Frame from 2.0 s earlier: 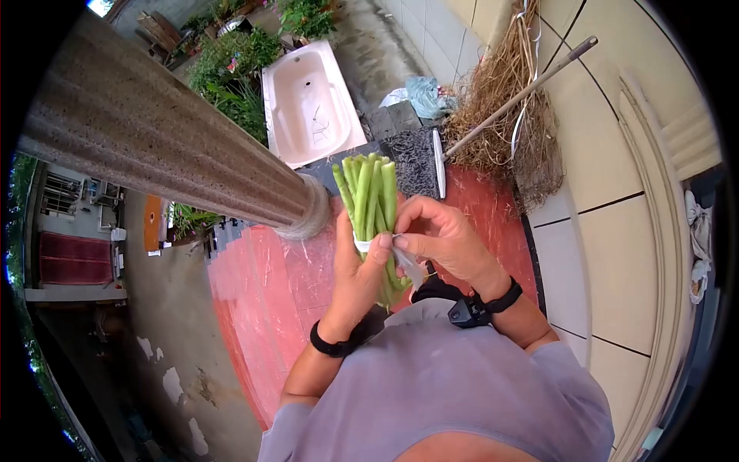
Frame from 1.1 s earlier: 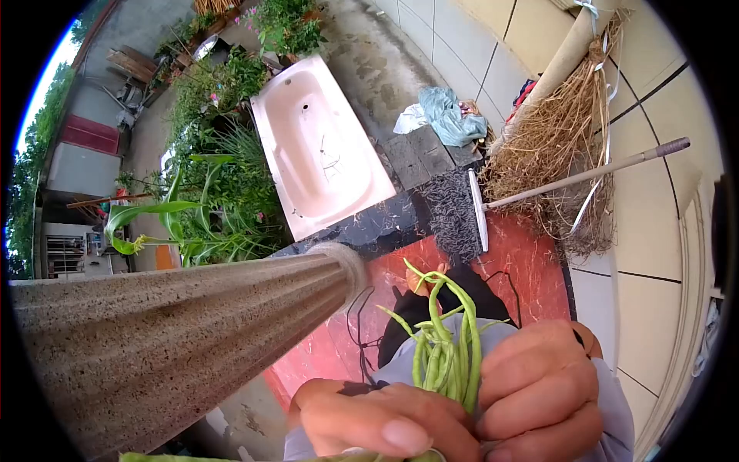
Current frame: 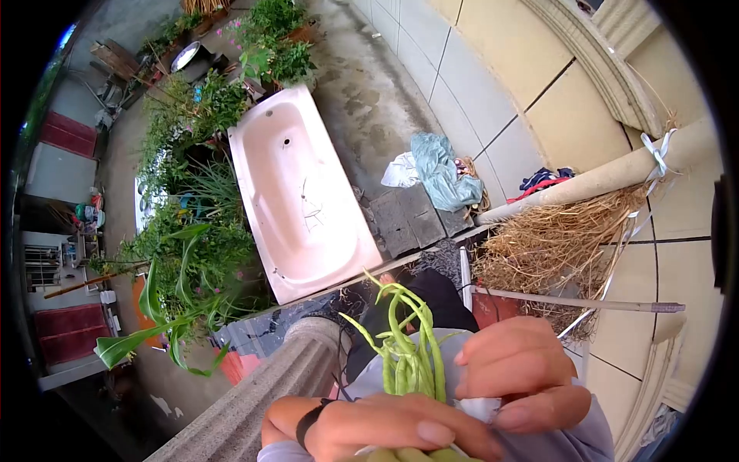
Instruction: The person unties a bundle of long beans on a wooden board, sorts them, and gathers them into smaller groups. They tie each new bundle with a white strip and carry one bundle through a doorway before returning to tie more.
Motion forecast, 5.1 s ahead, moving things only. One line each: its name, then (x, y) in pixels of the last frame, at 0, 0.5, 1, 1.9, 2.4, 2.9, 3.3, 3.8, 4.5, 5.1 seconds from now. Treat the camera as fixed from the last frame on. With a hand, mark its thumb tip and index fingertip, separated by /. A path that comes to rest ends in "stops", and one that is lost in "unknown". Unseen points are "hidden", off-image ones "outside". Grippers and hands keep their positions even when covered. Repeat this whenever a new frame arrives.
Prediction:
bundle of long green beans tied with a white strip: (412, 387) (394, 130) (455, 65) (374, 30) (378, 5) outside outside outside outside outside
left hand: (404, 440)/(444, 408) (388, 93)/(423, 101) (442, 44)/(464, 54) (365, 18)/(379, 23) outside outside outside outside outside outside
right hand: (477, 431)/(493, 414) (464, 148)/(455, 136) (489, 70)/(480, 62) (396, 20)/(396, 17) (397, 18)/(395, 13) outside outside outside outside outside

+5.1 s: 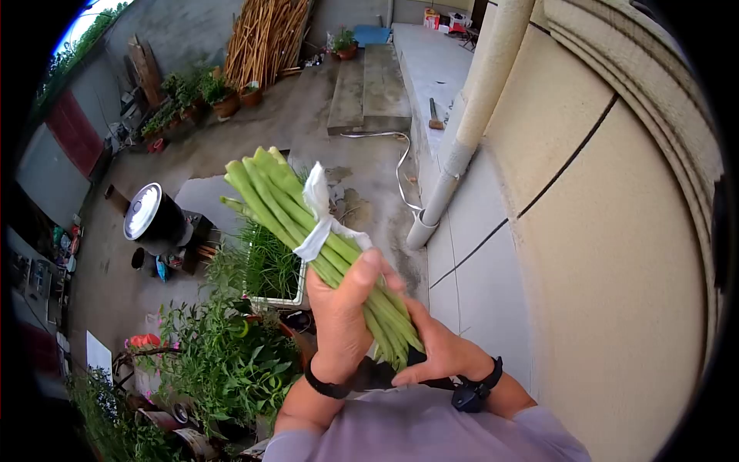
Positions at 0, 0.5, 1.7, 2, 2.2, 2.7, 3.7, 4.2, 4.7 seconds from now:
bundle of long green beans tied with a white strip: (329, 254) (368, 88) (387, 15) (399, 13) (398, 5) outside outside outside outside
left hand: (376, 254)/(369, 250) (372, 84)/(365, 88) (397, 12)/(399, 15) (408, 9)/(407, 10) outside outside outside outside outside
right hand: (393, 379)/(389, 293) (382, 125)/(374, 121) (398, 23)/(394, 26) (403, 23)/(402, 24) (406, 17)/(409, 18) (419, 14)/(421, 14) (464, 1)/(464, 3) outside outside

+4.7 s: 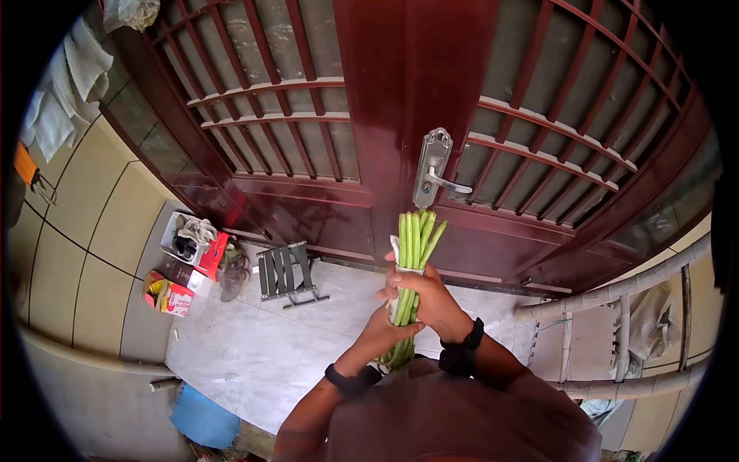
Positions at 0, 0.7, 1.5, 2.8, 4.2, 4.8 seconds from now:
bundle of long green beans tied with a white strip: (408, 289) (357, 203) (384, 236) (477, 211) (493, 172) (498, 169)
dark red door leaf with lattice window and silver handle: (537, 144) (549, 146) (636, 251) (617, 302) stops
left hand: (422, 324)/(420, 310) (363, 230)/(363, 231) (382, 269)/(384, 270) (445, 216)/(463, 188) (501, 129)/(496, 130) (519, 182)/(520, 179)
right hand: (395, 276)/(385, 256) (427, 178)/(436, 177) (433, 321)/(450, 320) (447, 240)/(456, 230) (497, 223)/(492, 211) (501, 215)/(499, 203)

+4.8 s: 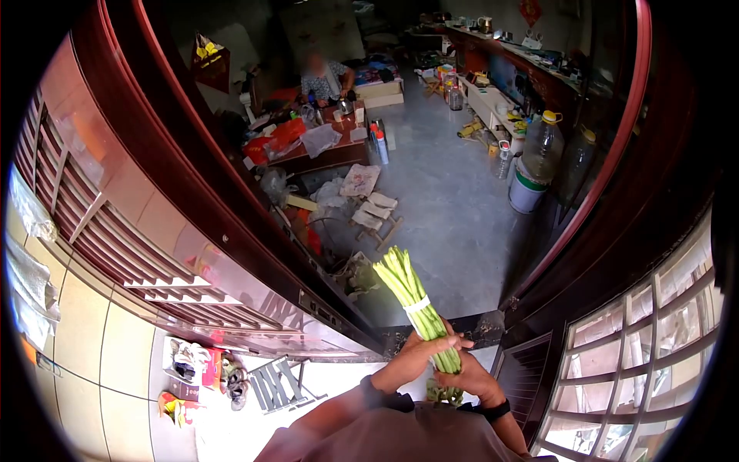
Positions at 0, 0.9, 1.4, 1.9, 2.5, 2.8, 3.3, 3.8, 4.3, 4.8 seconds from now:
bundle of long green beans tied with a white strip: (425, 321) (423, 356) (391, 401) outside outside outside (227, 443) (210, 426) (206, 422) (230, 434)
dark red door leaf with lattice window and silver handle: (624, 346) (624, 346) (642, 373) (633, 367) (628, 386) (614, 384) (569, 325) (519, 271) (514, 237) (473, 237)
left hand: (450, 343)/(454, 330) (435, 379)/(436, 374) (404, 425)/(408, 418) outside outside outside outside/(245, 461) (225, 446)/(228, 444) (220, 440)/(222, 434) (244, 444)/(245, 440)
right hand: (435, 378)/(435, 357) (433, 443)/(440, 437) outside outside outside outside (359, 454)/(369, 455) (324, 433)/(322, 423) (338, 381)/(338, 354) (294, 411)/(312, 385)

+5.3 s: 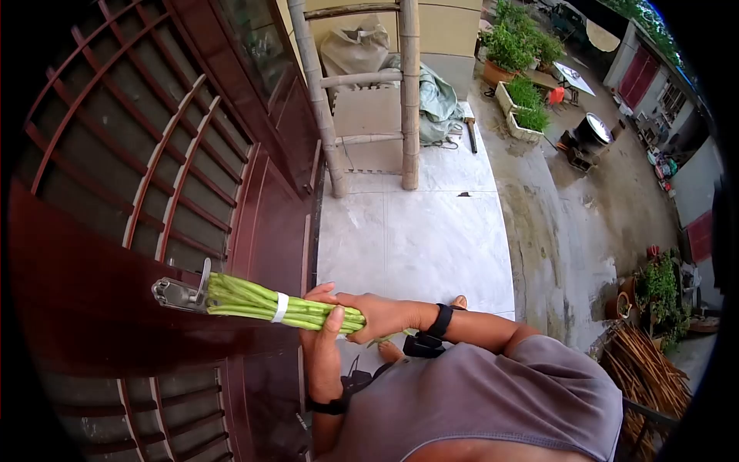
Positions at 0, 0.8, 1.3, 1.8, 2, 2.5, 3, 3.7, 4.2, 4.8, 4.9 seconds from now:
bundle of long green beans tied with a white strip: (303, 313) (579, 193) (609, 157) (599, 114) (581, 106) (567, 113) (567, 113) (545, 77) (543, 71) (534, 62) (532, 61)
left hand: (339, 310)/(332, 298) (667, 145)/(669, 144) (622, 77)/(629, 82) (587, 59)/(585, 63) (578, 78)/(567, 77) (576, 106)/(573, 104) (575, 93)/(573, 93) (548, 74)/(545, 73) (547, 60)/(539, 59) (534, 48)/(529, 47) (537, 53)/(528, 51)
right hand: (352, 339)/(326, 308) (588, 225)/(583, 214) (600, 173)/(597, 170) (587, 125)/(586, 124) (578, 116)/(575, 114) (573, 137)/(568, 133) (581, 154)/(579, 151) (550, 84)/(543, 78) (546, 83)/(542, 79) (540, 80)/(537, 75) (540, 77)/(537, 73)

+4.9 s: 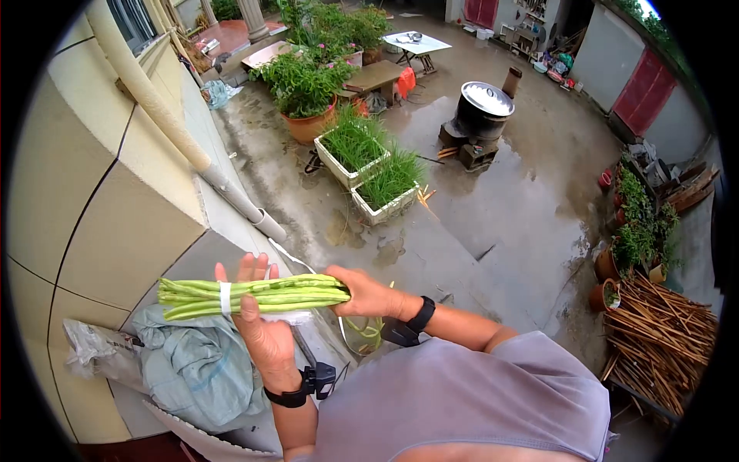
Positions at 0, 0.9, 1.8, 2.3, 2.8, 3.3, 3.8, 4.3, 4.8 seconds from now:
bundle of long green beans tied with a white strip: (266, 297) (254, 133) (215, 84) (204, 61) (192, 58) (190, 51) (196, 47) (204, 43) (208, 32)
left hand: (245, 295)/(227, 263) (268, 120)/(259, 121) (224, 67)/(219, 70) (215, 58)/(211, 59) (202, 55)/(199, 56) (198, 49)/(195, 50) (203, 44)/(200, 45) (209, 39)/(208, 40) (210, 28)/(211, 29)
right hand: (335, 308)/(320, 285) (286, 160)/(282, 159) (248, 99)/(247, 100) (238, 95)/(237, 96) (219, 93)/(219, 96) (235, 82)/(236, 83) (217, 48)/(218, 49) (210, 45)/(210, 46) (216, 33)/(215, 35)

